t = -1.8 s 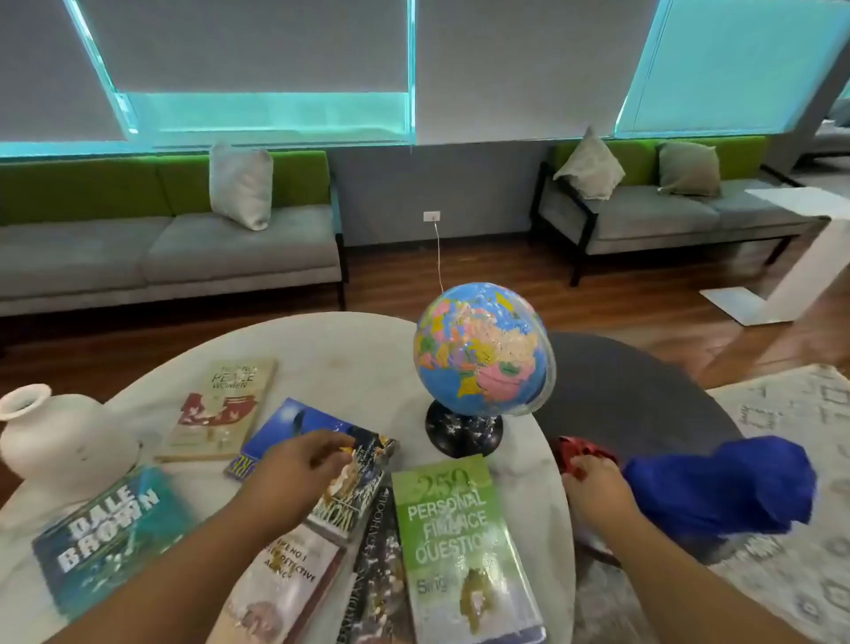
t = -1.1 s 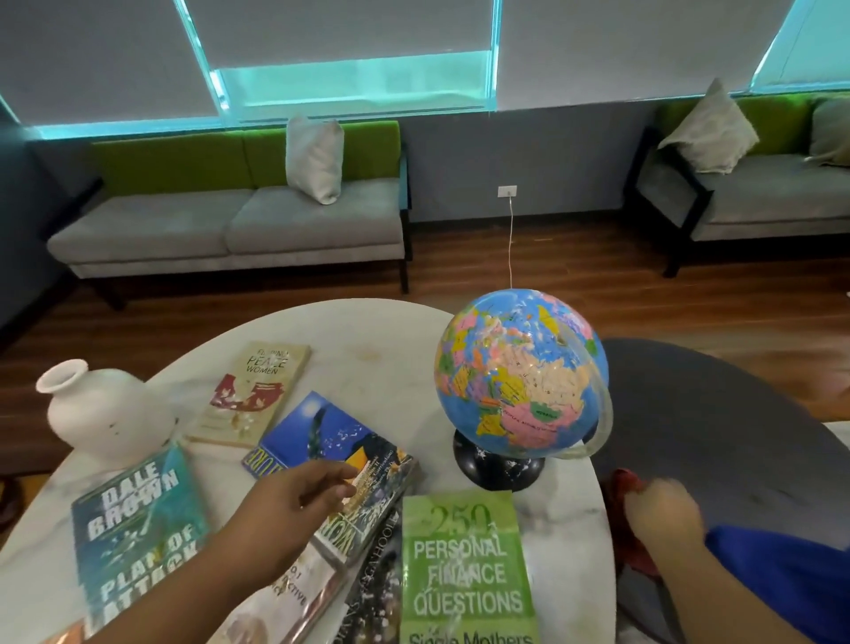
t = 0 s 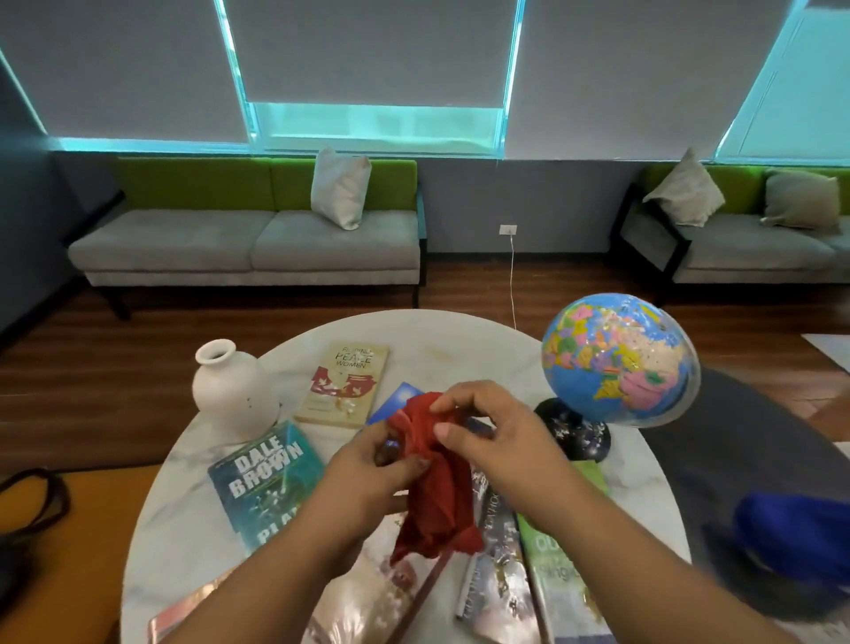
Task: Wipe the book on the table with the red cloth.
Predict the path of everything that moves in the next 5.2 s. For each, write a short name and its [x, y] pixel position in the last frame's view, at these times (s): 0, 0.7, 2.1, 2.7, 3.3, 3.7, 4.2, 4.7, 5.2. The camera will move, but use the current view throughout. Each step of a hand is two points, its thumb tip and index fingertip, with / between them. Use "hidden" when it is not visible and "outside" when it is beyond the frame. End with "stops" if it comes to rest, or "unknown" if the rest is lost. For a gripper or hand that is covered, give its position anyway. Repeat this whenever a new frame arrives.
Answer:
red cloth: [434, 478] [533, 506] [518, 465] [512, 464] [482, 453] [479, 453] [498, 462] [446, 455] [459, 461]
blue World Literature book: [398, 409] [428, 445] [431, 447] [440, 434] stops
left hand: [435, 461]/[429, 430] [375, 457]/[377, 462] [396, 440]/[381, 428] [425, 444]/[404, 414] [434, 459]/[398, 408] [436, 459]/[399, 410] [426, 451]/[410, 428] [431, 474]/[398, 409] [430, 477]/[397, 410]
right hand: [435, 432]/[429, 401] [531, 472]/[521, 451] [517, 431]/[506, 427] [507, 427]/[499, 423] [476, 427]/[471, 420] [474, 428]/[465, 426] [494, 431]/[501, 444] [452, 452]/[439, 453] [455, 438]/[446, 430]

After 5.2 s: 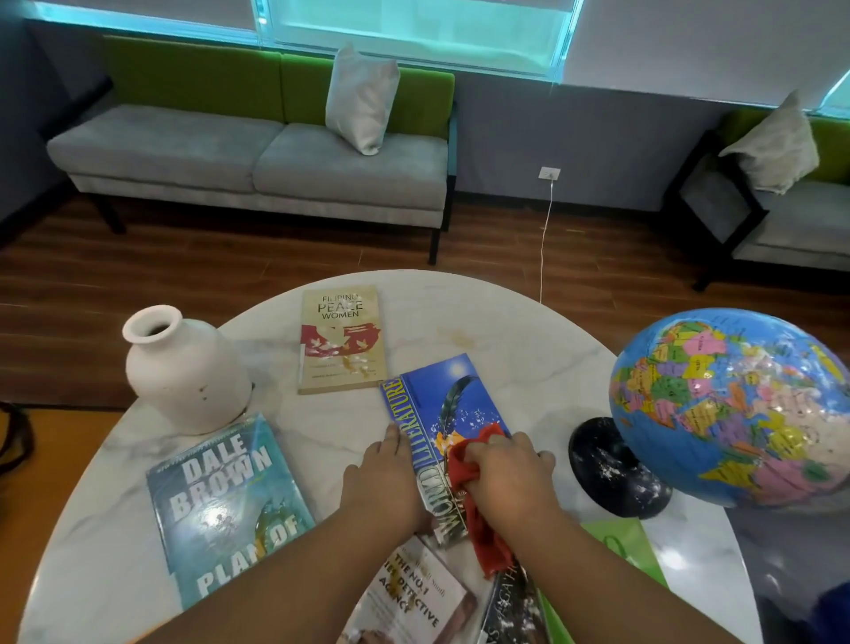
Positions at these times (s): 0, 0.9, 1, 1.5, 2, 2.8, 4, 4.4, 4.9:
red cloth: [475, 498] [506, 501] [503, 497] [454, 524] [469, 500] [461, 494] [488, 501] [503, 485] [498, 478]
left hand: [435, 514]/[402, 417] [437, 507]/[418, 409] [439, 507]/[419, 408] [433, 496]/[417, 411] [439, 505]/[418, 410] stops
right hand: [473, 468]/[462, 451] [511, 461]/[502, 462] [506, 461]/[496, 466] [446, 499]/[443, 483] [469, 469]/[457, 448] [446, 453]/[456, 452] [505, 458]/[502, 453] [513, 425]/[516, 434] [495, 424]/[500, 423]

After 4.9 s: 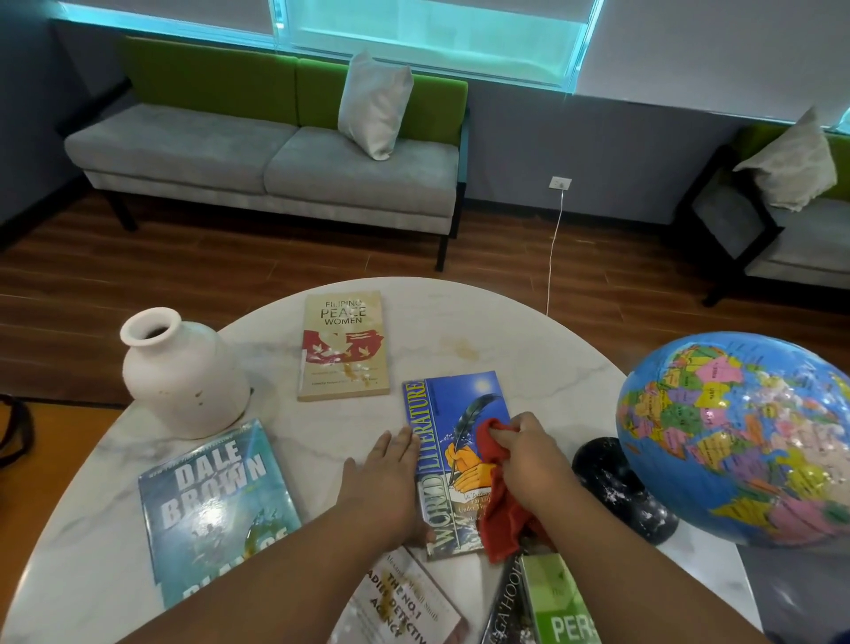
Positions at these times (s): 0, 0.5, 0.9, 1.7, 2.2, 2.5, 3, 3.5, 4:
red cloth: [498, 497] [492, 501] [490, 491] [478, 493] [456, 494] [451, 490] [473, 466] [444, 458] [458, 421]
right hand: [497, 440]/[501, 440] [481, 447]/[487, 446] [491, 442]/[490, 437] [463, 444]/[460, 430] [442, 473]/[421, 450] [445, 480]/[417, 448] [473, 434]/[451, 400] [434, 432]/[402, 403] [464, 398]/[451, 367]

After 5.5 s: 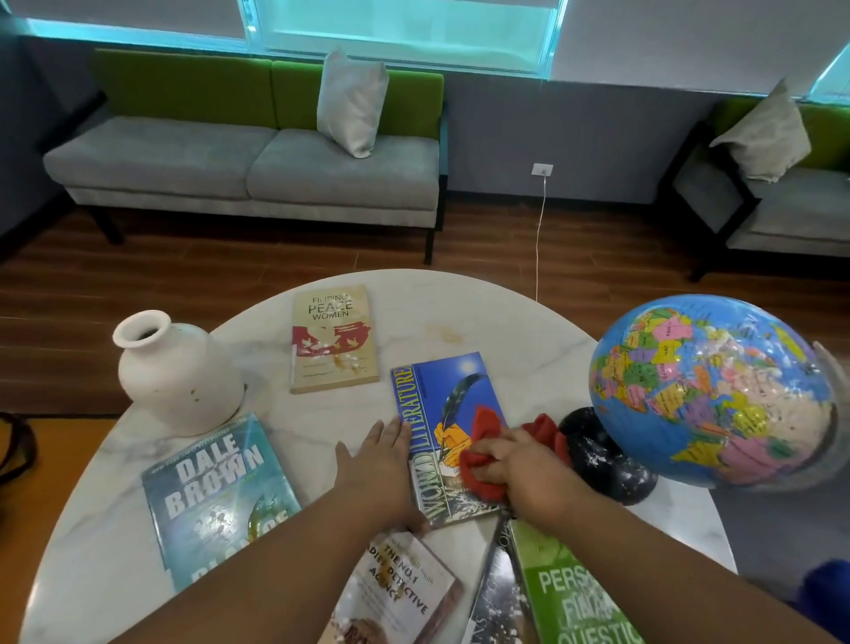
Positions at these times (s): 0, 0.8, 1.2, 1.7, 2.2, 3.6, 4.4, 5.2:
red cloth: [494, 454] [454, 435] [371, 446] [401, 457] [441, 419] [479, 428] [386, 483] [414, 506]
blue World Literature book: [450, 436] [444, 430] [456, 437] [465, 421] [492, 384] stops
beige Filipino Peace Women book: [332, 339] [332, 339] [332, 339] [332, 339] [332, 339] [338, 338] [326, 425] [331, 425]
left hand: [430, 525]/[405, 413] [398, 391]/[449, 419] [396, 404]/[390, 414] [436, 417]/[424, 439] [469, 382]/[461, 400] [331, 368]/[309, 372] [328, 499]/[322, 435] [321, 526]/[310, 446]
right hand: [486, 480]/[462, 469] [464, 403]/[472, 355] [494, 451]/[494, 421] [506, 451]/[502, 434] [522, 410]/[523, 400] [474, 425]/[480, 390] [380, 493]/[359, 453] [396, 531]/[366, 472]

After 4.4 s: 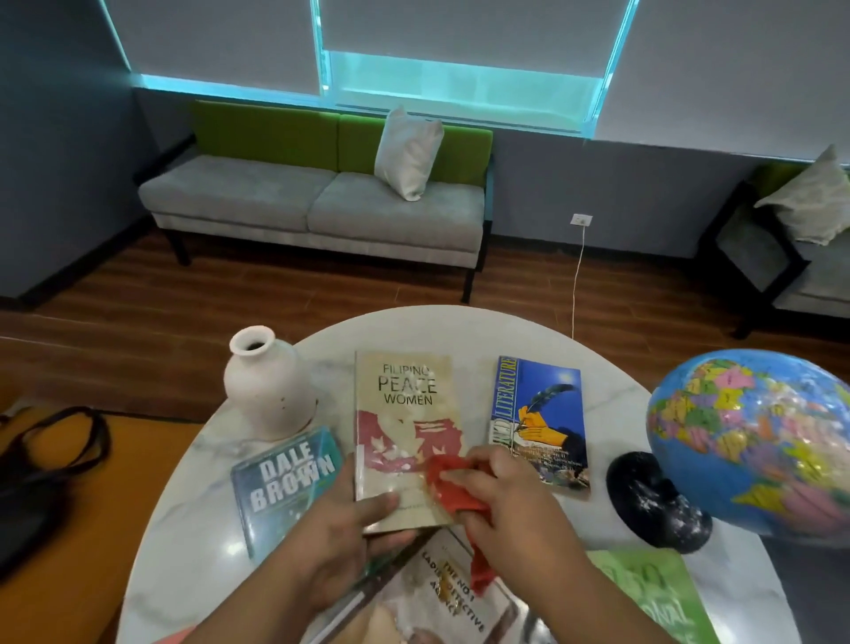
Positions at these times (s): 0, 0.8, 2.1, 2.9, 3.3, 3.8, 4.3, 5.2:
red cloth: [457, 498] [503, 512] [492, 471] [488, 499] [479, 514] [483, 487] [492, 499] [448, 493]
beige Filipino Peace Women book: [408, 438] [430, 431] [446, 438] [455, 436] [463, 435] [464, 440] [460, 439] [468, 432]
left hand: [409, 505]/[398, 448] [419, 522]/[408, 452] [429, 538]/[424, 461] [440, 520]/[439, 456] [447, 521]/[445, 455] [446, 553]/[461, 465] [440, 550]/[457, 463] [444, 545]/[460, 457]
right hand: [451, 507]/[432, 468] [487, 533]/[461, 478] [490, 488]/[457, 434] [483, 503]/[444, 446] [470, 520]/[433, 465] [471, 498]/[443, 434] [487, 513]/[443, 457] [451, 525]/[404, 474]

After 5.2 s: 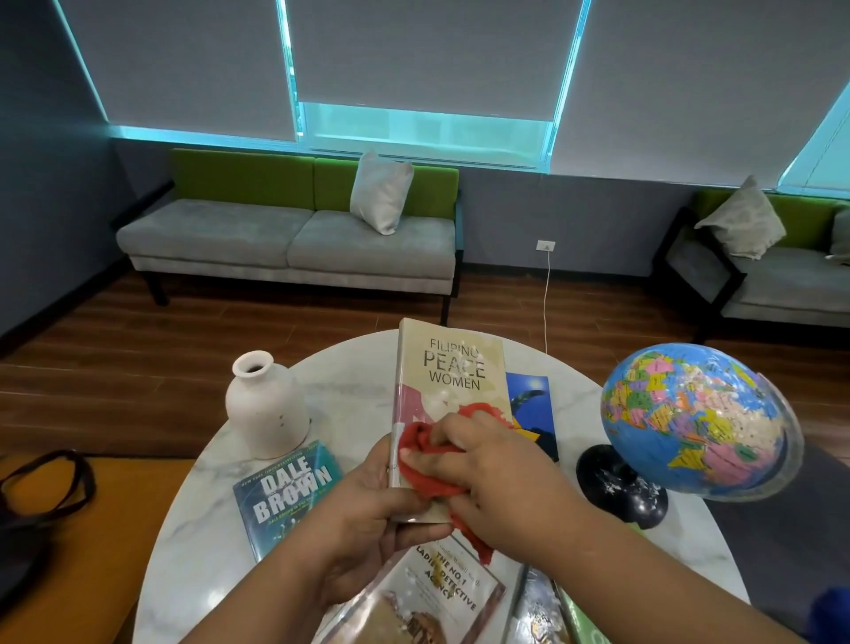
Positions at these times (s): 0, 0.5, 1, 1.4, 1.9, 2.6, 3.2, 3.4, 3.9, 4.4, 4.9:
red cloth: [436, 465] [448, 463] [450, 457] [455, 471] [438, 454] [470, 412] [493, 424] [456, 428] [487, 415] [488, 409] [499, 432]
beige Filipino Peace Women book: [449, 418] [450, 421] [440, 418] [422, 404] [423, 381] [429, 407] [442, 428] [434, 451] [454, 480] [449, 482] [447, 484]
left hand: [435, 507]/[444, 438] [435, 509]/[444, 440] [429, 510]/[435, 439] [387, 429]/[418, 419] [391, 430]/[415, 397] [414, 465]/[419, 415] [426, 495]/[426, 433] [438, 499]/[435, 422] [438, 520]/[435, 451] [432, 522]/[434, 453] [433, 515]/[433, 449]
right hand: [440, 488]/[400, 454] [435, 463]/[402, 422] [452, 465]/[413, 426] [455, 471]/[411, 433] [442, 499]/[398, 469] [464, 415]/[437, 365] [475, 381]/[456, 343] [448, 432]/[420, 390] [475, 408]/[456, 371] [479, 395]/[453, 365] [476, 402]/[453, 375]

